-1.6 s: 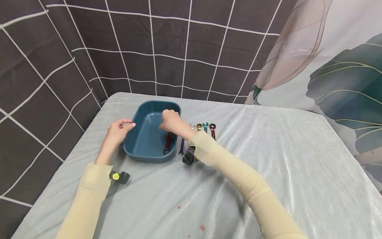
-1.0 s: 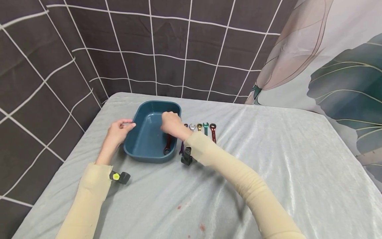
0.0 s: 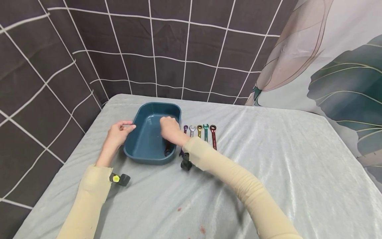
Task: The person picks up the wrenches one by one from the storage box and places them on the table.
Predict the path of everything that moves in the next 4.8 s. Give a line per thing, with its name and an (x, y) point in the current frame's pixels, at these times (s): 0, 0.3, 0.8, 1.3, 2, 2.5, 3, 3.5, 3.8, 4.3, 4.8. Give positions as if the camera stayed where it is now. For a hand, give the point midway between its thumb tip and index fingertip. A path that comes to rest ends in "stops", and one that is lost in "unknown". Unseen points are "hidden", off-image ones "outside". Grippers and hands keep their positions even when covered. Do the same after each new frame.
large red combination wrench: (168, 143) (166, 141) (165, 139) (164, 138) (162, 138) (161, 138) (161, 138) (158, 135) (157, 132) (154, 130) (157, 128)
right hand: (165, 128) (164, 130) (165, 131) (162, 132) (159, 135) (159, 135) (160, 134) (156, 131) (155, 127) (152, 125) (155, 123)

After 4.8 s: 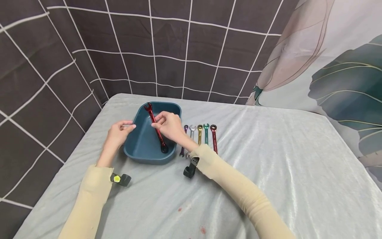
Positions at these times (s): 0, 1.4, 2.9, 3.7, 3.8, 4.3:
large red combination wrench: (157, 128) (170, 118) (203, 120) (218, 133) (219, 134) (225, 139)
right hand: (155, 123) (171, 114) (205, 114) (220, 125) (222, 127) (226, 132)

